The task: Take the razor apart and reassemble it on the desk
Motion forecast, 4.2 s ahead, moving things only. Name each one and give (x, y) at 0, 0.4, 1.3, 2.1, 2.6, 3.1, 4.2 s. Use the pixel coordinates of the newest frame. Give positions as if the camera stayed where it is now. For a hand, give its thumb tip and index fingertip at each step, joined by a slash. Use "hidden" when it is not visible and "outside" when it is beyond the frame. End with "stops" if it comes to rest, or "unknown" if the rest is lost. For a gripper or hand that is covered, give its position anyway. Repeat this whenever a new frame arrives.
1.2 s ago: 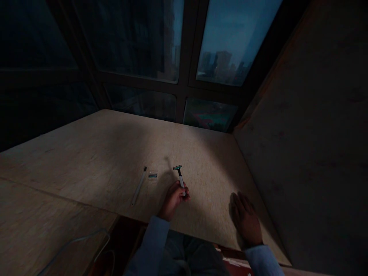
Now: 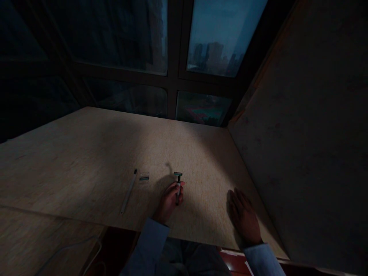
black and silver razor handle: (178, 189) (180, 190) (180, 189) (176, 197) (176, 203) (200, 215) (232, 231)
razor blade cartridge with green strip: (178, 173) (182, 174) (187, 180) (186, 185) (186, 191) (208, 202) (234, 215)
left hand: (180, 186)/(183, 184) (183, 190)/(184, 180) (184, 190)/(183, 180) (178, 185)/(182, 193) (180, 190)/(186, 202) (200, 203)/(204, 215) (228, 217)/(226, 232)
right hand: (230, 204)/(229, 192) (231, 204)/(229, 192) (202, 202)/(199, 194) (184, 192)/(188, 182) (186, 199)/(187, 186) (211, 211)/(206, 196) (249, 224)/(229, 207)

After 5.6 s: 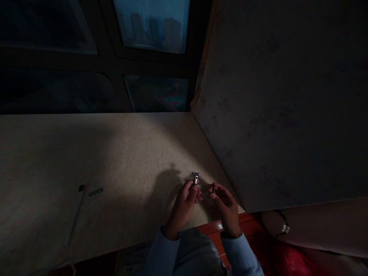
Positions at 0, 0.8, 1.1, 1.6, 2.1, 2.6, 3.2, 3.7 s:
razor blade cartridge with green strip: (213, 188) (214, 186) (214, 186) (209, 188) (184, 203) (172, 212) (176, 209) (166, 202)
left hand: (199, 184)/(201, 184) (201, 181)/(202, 185) (201, 181)/(199, 183) (198, 182)/(197, 182) (178, 206)/(184, 193) (166, 218)/(175, 204) (171, 206)/(180, 206) (162, 199)/(167, 199)
right hand: (211, 195)/(213, 186) (213, 188)/(215, 181) (211, 189)/(214, 182) (206, 193)/(208, 183) (180, 212)/(181, 196) (171, 220)/(170, 206) (174, 219)/(171, 207) (201, 187)/(202, 188)

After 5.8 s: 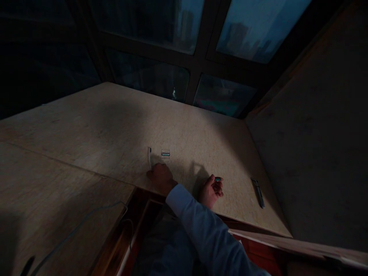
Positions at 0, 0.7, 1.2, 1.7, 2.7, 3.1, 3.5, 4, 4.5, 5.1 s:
razor blade cartridge with green strip: (218, 179) (222, 179) (224, 179) (227, 182) (228, 179) stops
white toothbrush with dark bristles: (150, 163) (211, 186) (239, 193) (232, 191) (233, 187) (233, 187) (232, 188) (232, 187) (235, 187) (231, 187)
right hand: (150, 173)/(151, 175) (213, 185)/(202, 201) (243, 189)/(230, 200) (235, 187)/(228, 205) (236, 184)/(229, 201) (235, 184)/(229, 199) (236, 185)/(229, 200) (234, 185)/(227, 198) (237, 185)/(230, 198) (234, 185)/(223, 195)

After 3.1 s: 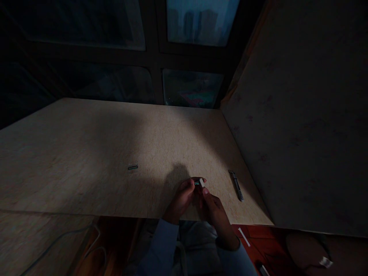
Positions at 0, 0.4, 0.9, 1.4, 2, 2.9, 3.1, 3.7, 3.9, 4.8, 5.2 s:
right hand: (203, 189)/(201, 205) (202, 191)/(201, 208) (202, 190)/(200, 204) (206, 188)/(203, 203) (201, 191)/(195, 202) (201, 193)/(193, 199) (202, 191)/(194, 196) (204, 187)/(195, 193) (201, 189)/(193, 193) (206, 188)/(201, 194) (210, 191)/(203, 197)

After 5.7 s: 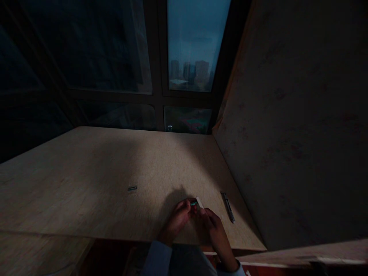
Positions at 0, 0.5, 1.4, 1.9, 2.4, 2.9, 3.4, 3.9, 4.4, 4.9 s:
left hand: (190, 202)/(195, 202) (190, 200)/(197, 202) (192, 201)/(200, 205) (192, 202)/(200, 205) (192, 202)/(199, 208) (192, 203)/(200, 207) (190, 201)/(199, 204) (191, 202)/(199, 206) stops
right hand: (201, 210)/(195, 218) (199, 211)/(194, 221) (200, 212)/(197, 222) (199, 211)/(196, 222) (200, 208)/(198, 220) (198, 208)/(198, 222) (199, 210)/(198, 225) stops

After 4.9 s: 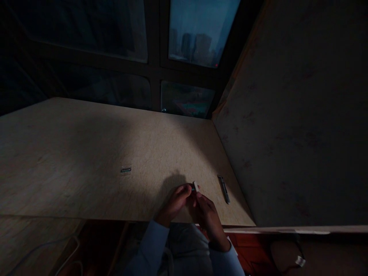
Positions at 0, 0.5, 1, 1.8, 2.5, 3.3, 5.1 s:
white toothbrush with dark bristles: (199, 194) (198, 197) (199, 198) (209, 198) (212, 194) (211, 193) (197, 197)
left hand: (192, 187)/(200, 190) (192, 188)/(200, 190) (191, 187)/(198, 188) (192, 189)/(197, 187) (190, 185)/(197, 189) (192, 191)/(193, 194) (188, 191)/(192, 188)
right hand: (198, 194)/(197, 208) (199, 196)/(197, 210) (200, 196)/(198, 209) (198, 197)/(197, 191) (198, 191)/(199, 188) (196, 194)/(198, 188) (198, 196)/(196, 208)

